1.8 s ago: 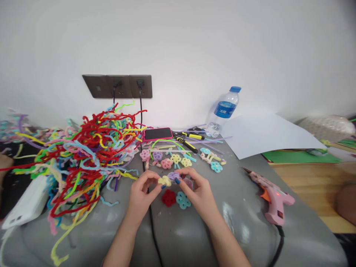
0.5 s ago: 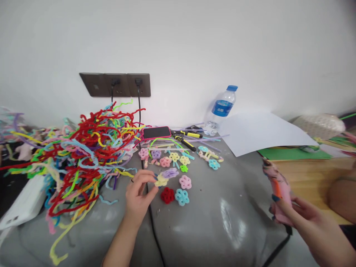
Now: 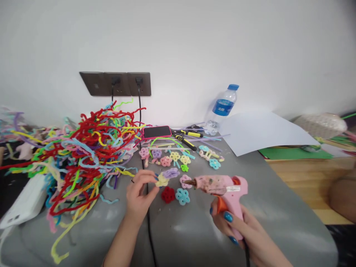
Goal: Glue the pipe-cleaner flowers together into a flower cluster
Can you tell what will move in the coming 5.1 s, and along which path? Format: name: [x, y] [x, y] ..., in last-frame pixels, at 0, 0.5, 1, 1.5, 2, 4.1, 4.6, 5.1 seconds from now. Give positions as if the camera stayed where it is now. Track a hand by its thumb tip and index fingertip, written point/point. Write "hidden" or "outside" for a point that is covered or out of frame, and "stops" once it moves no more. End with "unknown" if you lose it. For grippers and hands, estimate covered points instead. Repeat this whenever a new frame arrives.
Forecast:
pink hot glue gun: [225, 191] [210, 191] [209, 191] [214, 190] [209, 190] [274, 187] stops
right hand: [224, 208]/[212, 214] [209, 206]/[216, 225] [207, 207]/[217, 228] [221, 198]/[205, 215] [216, 202]/[210, 221] [274, 191]/[281, 212] [274, 176]/[276, 203] [181, 176]/[175, 171]

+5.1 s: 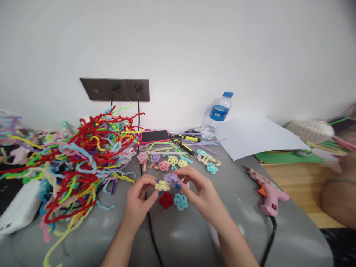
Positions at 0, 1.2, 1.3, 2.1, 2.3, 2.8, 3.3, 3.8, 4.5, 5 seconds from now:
right hand: [178, 181]/[173, 176] [171, 186]/[170, 186] stops

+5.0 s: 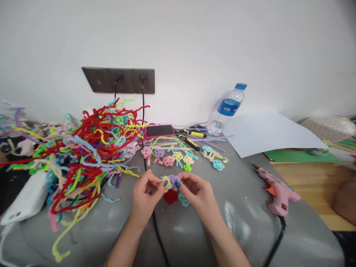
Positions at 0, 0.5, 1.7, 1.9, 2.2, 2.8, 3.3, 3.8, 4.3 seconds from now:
yellow and purple pipe-cleaner flower pair: [170, 182] [170, 182] [171, 182] [174, 180] [179, 172] [179, 175] stops
left hand: [164, 181]/[160, 185] [163, 181]/[160, 185] [164, 182]/[161, 185] [166, 179]/[164, 182] [172, 172]/[169, 175] [171, 174]/[169, 178] stops
right hand: [175, 182]/[175, 181] [175, 182]/[175, 181] [176, 182]/[176, 181] [178, 179]/[178, 178] [183, 171]/[182, 171] [183, 172]/[181, 173] stops

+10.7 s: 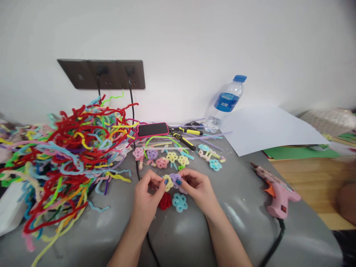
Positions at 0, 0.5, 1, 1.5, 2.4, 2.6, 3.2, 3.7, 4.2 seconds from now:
right hand: [176, 179]/[175, 179] [175, 179]/[176, 179] [176, 179]/[175, 180] [175, 179]/[176, 180] [175, 179]/[175, 180] [176, 180]/[175, 180] [176, 180]/[175, 180] [176, 178]/[176, 179] [181, 172]/[181, 173]

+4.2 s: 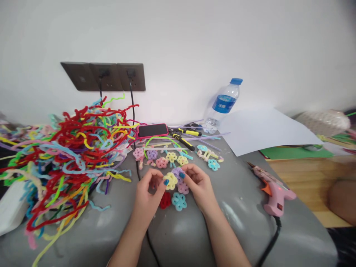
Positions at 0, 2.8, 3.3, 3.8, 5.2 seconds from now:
pink hot glue gun: [275, 191] [275, 191] hidden hidden [224, 183]
yellow and purple pipe-cleaner flower pair: [174, 178] [164, 176] stops
left hand: [163, 180]/[162, 180] [157, 183]/[155, 182] [155, 179]/[154, 178] [154, 186]/[155, 174] [151, 187]/[154, 173]
right hand: [180, 172]/[180, 172] [280, 206]/[279, 215] unknown

